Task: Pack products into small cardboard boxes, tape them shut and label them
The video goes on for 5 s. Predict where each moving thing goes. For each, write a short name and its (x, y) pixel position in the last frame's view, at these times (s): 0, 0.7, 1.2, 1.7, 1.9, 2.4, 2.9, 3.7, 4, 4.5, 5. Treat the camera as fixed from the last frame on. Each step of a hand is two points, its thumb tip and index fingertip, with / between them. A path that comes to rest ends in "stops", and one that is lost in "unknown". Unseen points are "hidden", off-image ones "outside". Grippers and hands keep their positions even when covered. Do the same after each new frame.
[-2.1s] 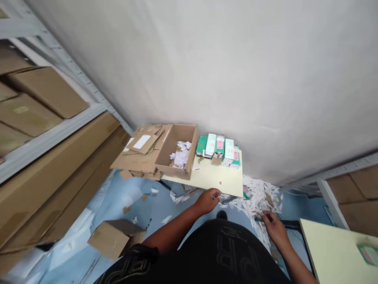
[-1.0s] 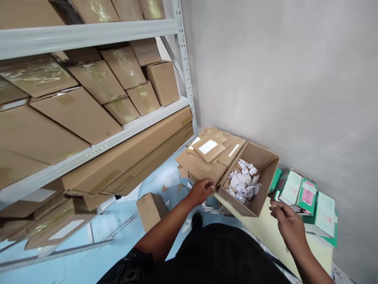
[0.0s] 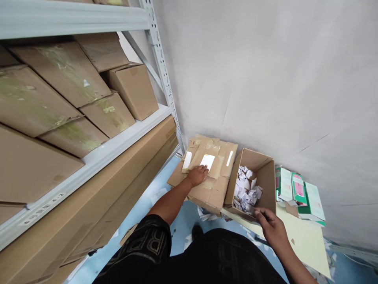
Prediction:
small brown cardboard box with white label: (208, 163) (212, 161) (219, 171) (221, 164) (240, 180) (356, 282) outside hidden hidden outside outside
left hand: (205, 177)/(209, 172) (202, 171)/(205, 165) (203, 168)/(204, 162) (188, 163)/(194, 159) (204, 166)/(208, 164) (311, 230)/(307, 221) outside outside outside outside outside
right hand: (256, 211)/(255, 212) (250, 211)/(248, 211) (226, 186)/(228, 182) (246, 190)/(248, 184) (278, 207)/(278, 198) outside outside unknown

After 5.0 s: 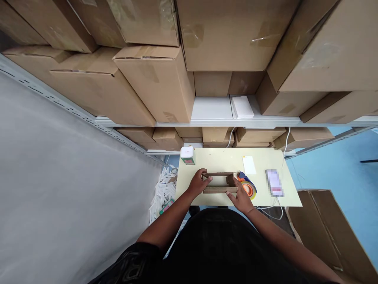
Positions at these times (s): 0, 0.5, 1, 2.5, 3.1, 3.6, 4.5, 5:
blue and orange tape dispenser: (247, 186) (247, 186) (247, 186) (229, 179) (217, 179) (224, 181) (226, 184) (244, 176)
left hand: (211, 178)/(207, 171) (209, 176)/(212, 175) (205, 184)/(211, 175) (210, 173)/(214, 180) (205, 178)/(209, 180) (196, 183)/(199, 186) (223, 200)/(222, 176) (212, 196)/(209, 174)
right hand: (228, 192)/(233, 177) (228, 191)/(235, 178) (228, 191)/(235, 180) (237, 184)/(234, 170) (225, 184)/(218, 171) (234, 185)/(225, 172) (235, 187)/(227, 173) (254, 180)/(245, 167)

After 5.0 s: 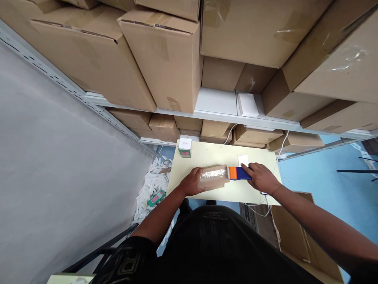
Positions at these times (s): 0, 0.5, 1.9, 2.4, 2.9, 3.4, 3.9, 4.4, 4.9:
blue and orange tape dispenser: (239, 173) (240, 178) (246, 192) (240, 189) (243, 188) stops
left hand: (205, 190)/(205, 169) (200, 194)/(203, 173) (199, 195)/(201, 174) (198, 181)/(195, 176) (199, 183)/(197, 177) (198, 185)/(198, 176) (195, 172)/(199, 174) (201, 189)/(198, 175) (197, 181)/(198, 179)
right hand: (248, 177)/(241, 165) (247, 179)/(239, 171) (250, 190)/(250, 186) (241, 187)/(242, 181) (219, 180)/(218, 185) (227, 183)/(222, 182) (230, 174)/(223, 177) (225, 184)/(224, 183) (225, 183)/(224, 184)

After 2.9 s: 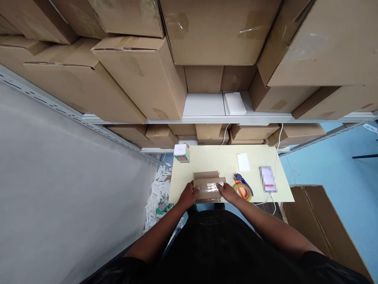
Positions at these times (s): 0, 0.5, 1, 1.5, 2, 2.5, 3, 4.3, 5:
small brown cardboard box with white label: (209, 188) (211, 179) (211, 183) (213, 186) (212, 186) (208, 181) (191, 223) outside outside
left hand: (198, 187)/(197, 181) (197, 190)/(197, 180) (194, 176)/(198, 177) (201, 192)/(197, 179) (197, 185)/(198, 183) (192, 187)/(192, 182) (176, 254)/(178, 245) unknown
right hand: (218, 182)/(218, 187) (226, 185)/(223, 183) (229, 175)/(224, 178) (225, 186)/(224, 184) (225, 184)/(225, 186) (222, 183)/(221, 183) (204, 209)/(205, 208) outside outside

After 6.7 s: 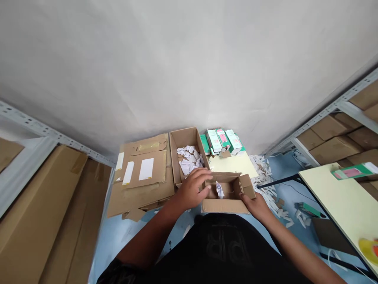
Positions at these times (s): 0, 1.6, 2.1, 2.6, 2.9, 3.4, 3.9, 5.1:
small brown cardboard box with white label: (226, 193) (357, 184) (367, 183) (375, 185) (375, 185) (375, 185) (375, 185) (370, 184)
green and white product carton: (354, 171) (354, 171) (354, 171) (344, 165) (341, 161) (358, 187) (337, 190) (336, 190)
crumpled white paper wad: (219, 189) (339, 180) (349, 179) (356, 182) (356, 182) (356, 182) hidden hidden
left hand: (209, 186)/(214, 176) (332, 176)/(331, 174) (343, 176)/(342, 173) (370, 167)/(366, 158) (364, 156)/(361, 151) (376, 168)/(365, 164) (351, 172)/(344, 170) (353, 176)/(349, 171)
right hand: (241, 193)/(242, 200) (361, 204)/(352, 205) (370, 204)/(361, 203) (369, 221)/(360, 220) outside/(376, 225) outside (374, 199)/(367, 202) (361, 198)/(371, 192)

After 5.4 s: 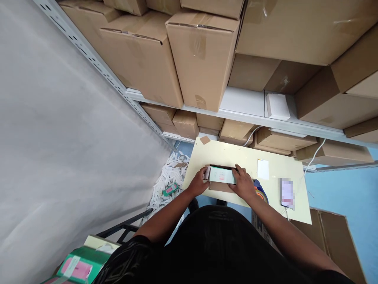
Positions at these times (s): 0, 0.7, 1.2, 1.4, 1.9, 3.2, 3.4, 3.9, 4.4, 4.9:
small brown cardboard box with white label: (221, 180) (224, 179) (224, 179) (224, 179) (223, 176) (227, 177) (227, 176) (224, 173) (221, 173) (224, 171)
blue and orange tape dispenser: (260, 192) (260, 192) (260, 192) (260, 192) (260, 192) (260, 192) (260, 192) (260, 192) (260, 192) (252, 193)
left hand: (209, 182)/(208, 168) (209, 180)/(211, 167) (210, 181)/(213, 168) (211, 181)/(213, 168) (210, 174)/(210, 168) (210, 177)/(209, 173) (208, 176)/(207, 174) (206, 179)/(209, 173) (211, 180)/(214, 174) (210, 171)/(213, 173)
right hand: (231, 183)/(231, 169) (233, 183)/(232, 169) (234, 183)/(233, 169) (234, 183)/(233, 168) (230, 179)/(232, 168) (241, 184)/(237, 178) (241, 186)/(237, 177) (236, 184)/(234, 180) (236, 179)/(237, 175) (249, 184)/(249, 181)

